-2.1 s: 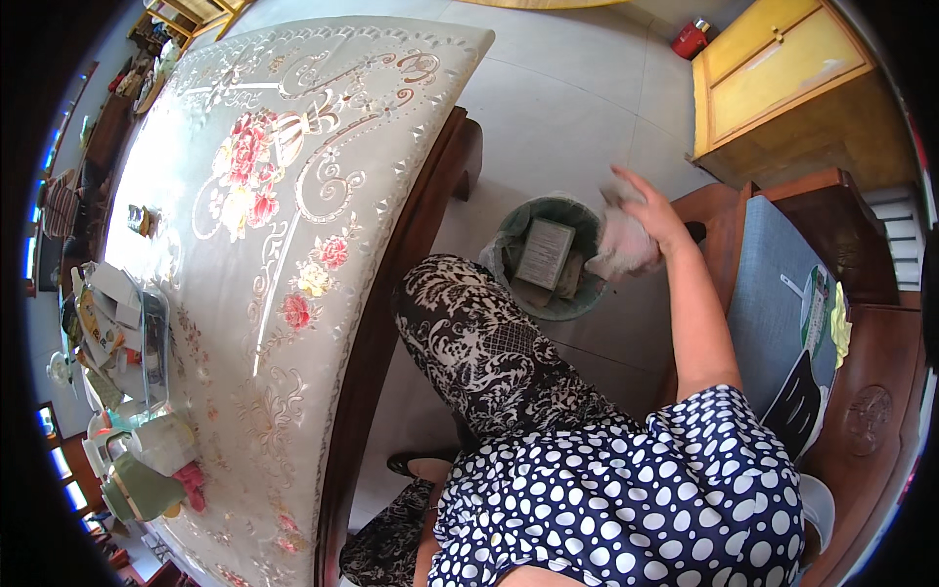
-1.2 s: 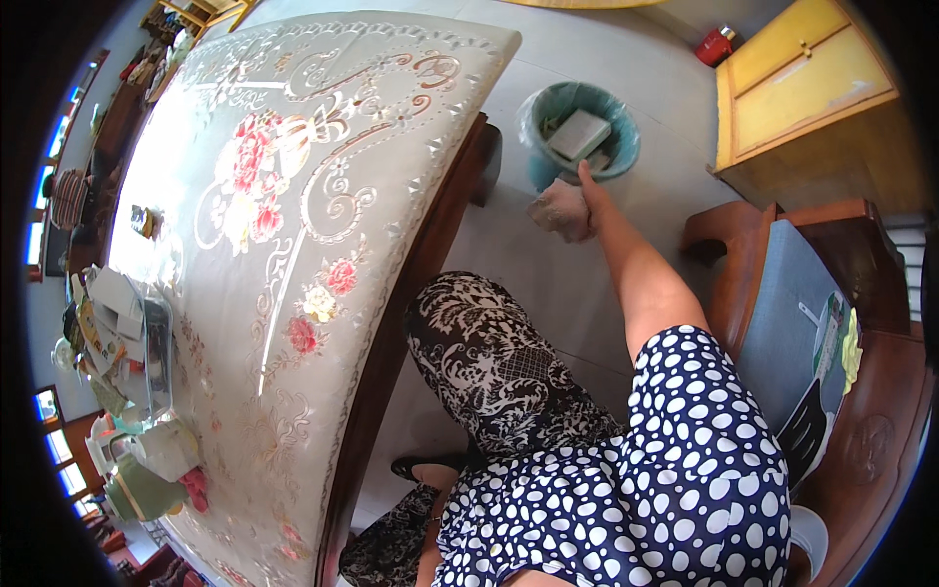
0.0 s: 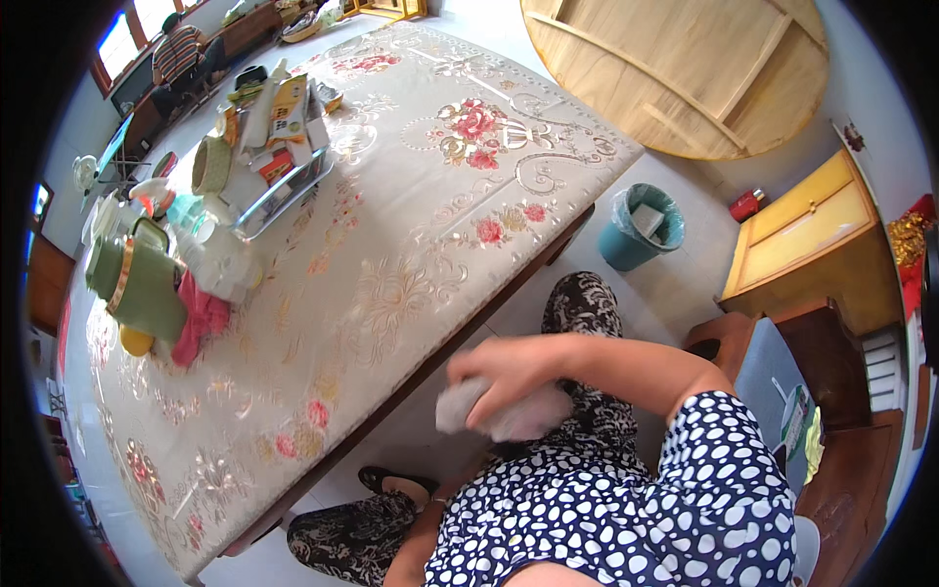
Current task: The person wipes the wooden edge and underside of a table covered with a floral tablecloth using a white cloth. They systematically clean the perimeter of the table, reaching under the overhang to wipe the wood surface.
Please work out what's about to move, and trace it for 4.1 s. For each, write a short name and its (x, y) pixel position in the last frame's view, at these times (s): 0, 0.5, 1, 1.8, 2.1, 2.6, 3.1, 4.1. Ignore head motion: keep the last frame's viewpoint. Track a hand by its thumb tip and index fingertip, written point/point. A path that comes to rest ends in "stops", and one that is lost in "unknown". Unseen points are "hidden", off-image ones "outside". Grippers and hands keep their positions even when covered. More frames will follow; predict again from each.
white wiping cloth: (506, 409) hidden hidden hidden hidden (583, 247) (592, 195) (564, 216)
right hand: (482, 424)/(465, 391) (523, 384)/(510, 379) (569, 313)/(557, 312) (539, 337)/(526, 338) (541, 323)/(527, 323) (569, 277)/(558, 274) (581, 149)/(568, 148) (564, 206)/(580, 202)

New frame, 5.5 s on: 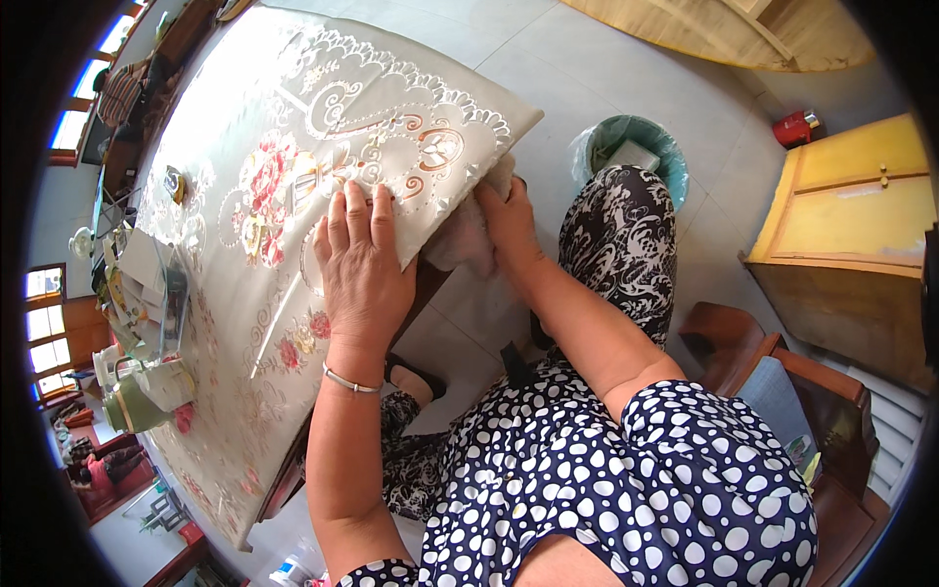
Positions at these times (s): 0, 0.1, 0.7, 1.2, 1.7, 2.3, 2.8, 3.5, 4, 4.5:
white wiping cloth: (467, 232) (467, 225) (495, 218) (464, 230) (408, 333) (440, 248) (417, 332) (457, 247) (403, 382) (446, 270)
left hand: (398, 251)/(380, 187) (397, 250)/(379, 186) (417, 233)/(387, 180) (401, 242)/(379, 184) stops
right hand: (476, 182)/(484, 176) (472, 179)/(489, 166) (476, 171)/(490, 146) (445, 213)/(466, 183) (379, 287)/(393, 275) (440, 219)/(451, 220) (396, 298)/(406, 282) (449, 219)/(466, 207) (355, 336)/(365, 316) (442, 237)/(457, 231)

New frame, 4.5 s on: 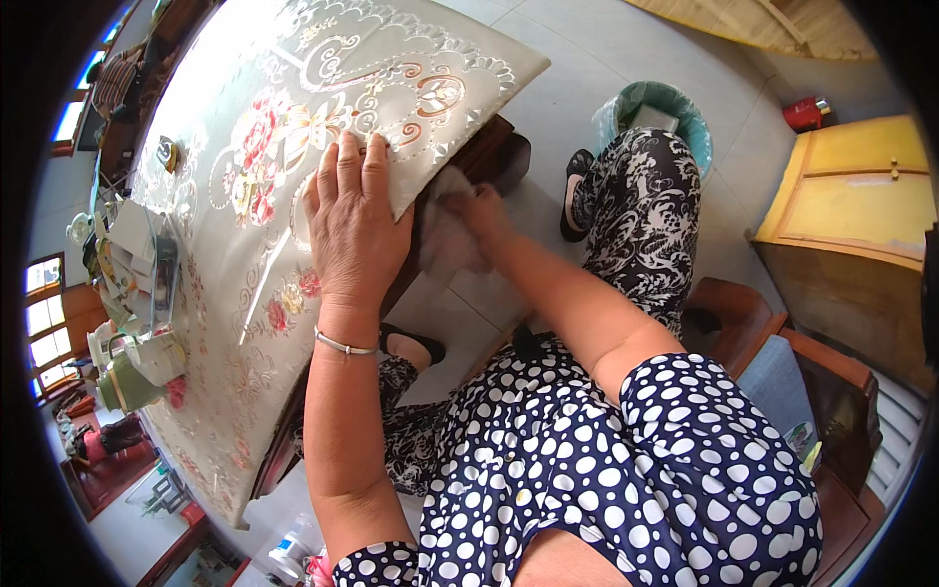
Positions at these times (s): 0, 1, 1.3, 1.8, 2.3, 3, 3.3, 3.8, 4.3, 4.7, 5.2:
white wiping cloth: (448, 232) (409, 330) (410, 350) (467, 202) (506, 159) (438, 286) (461, 232) (463, 234) (462, 238) (468, 236) (499, 188)
left hand: (399, 195)/(377, 135) (403, 197)/(382, 132) (410, 191)/(387, 129) (394, 196)/(372, 137) (383, 205)/(367, 139) (385, 202)/(372, 134) (380, 204)/(363, 139) (369, 220)/(353, 150) (377, 226)/(352, 157) (375, 231)/(351, 160) (364, 217)/(351, 149)
right hand: (444, 197)/(460, 192) (376, 284)/(395, 267) (362, 307)/(379, 291) (471, 165)/(469, 169) (522, 137)/(538, 149) (438, 249)/(447, 245) (469, 199)/(469, 203) (467, 201)/(456, 200) (462, 217)/(456, 220) (483, 210)/(472, 215) (509, 171)/(512, 176)

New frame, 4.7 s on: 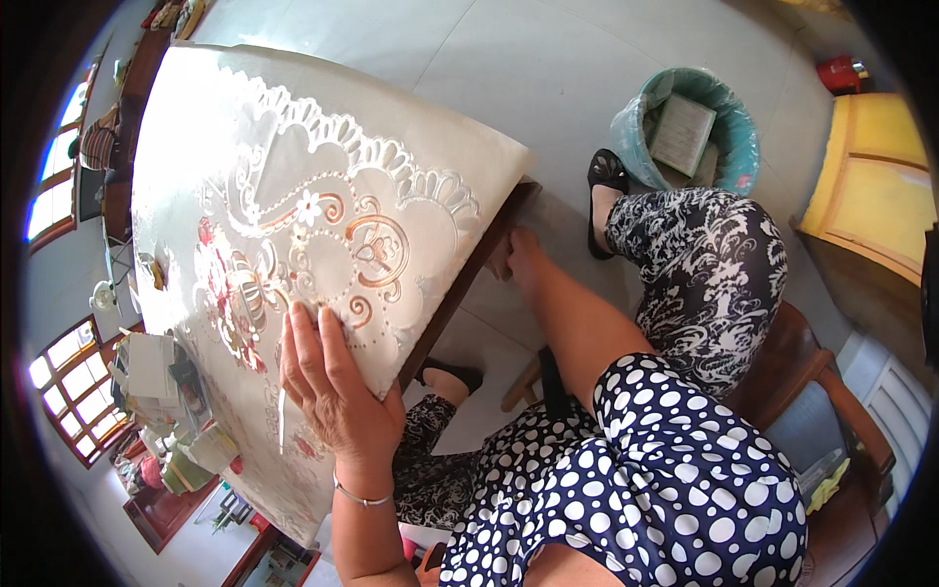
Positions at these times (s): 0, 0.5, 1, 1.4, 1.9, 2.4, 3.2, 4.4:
white wiping cloth: (499, 260) (526, 205) (502, 207) (513, 172) (524, 188) (531, 197) (463, 210) (520, 182)
left hand: (382, 363)/(324, 308) (367, 337)/(321, 285) (364, 326)/(320, 278) (365, 347)/(315, 293) (367, 366)/(310, 319) (363, 366)/(311, 312) (358, 329)/(313, 281) (363, 353)/(313, 297)
right hand: (512, 227)/(500, 235) (535, 185)/(539, 187) (479, 142)/(494, 148) (488, 143)/(495, 142) (513, 172)/(517, 177) (530, 177)/(516, 194) (471, 159)/(489, 149) (524, 156)/(520, 157)

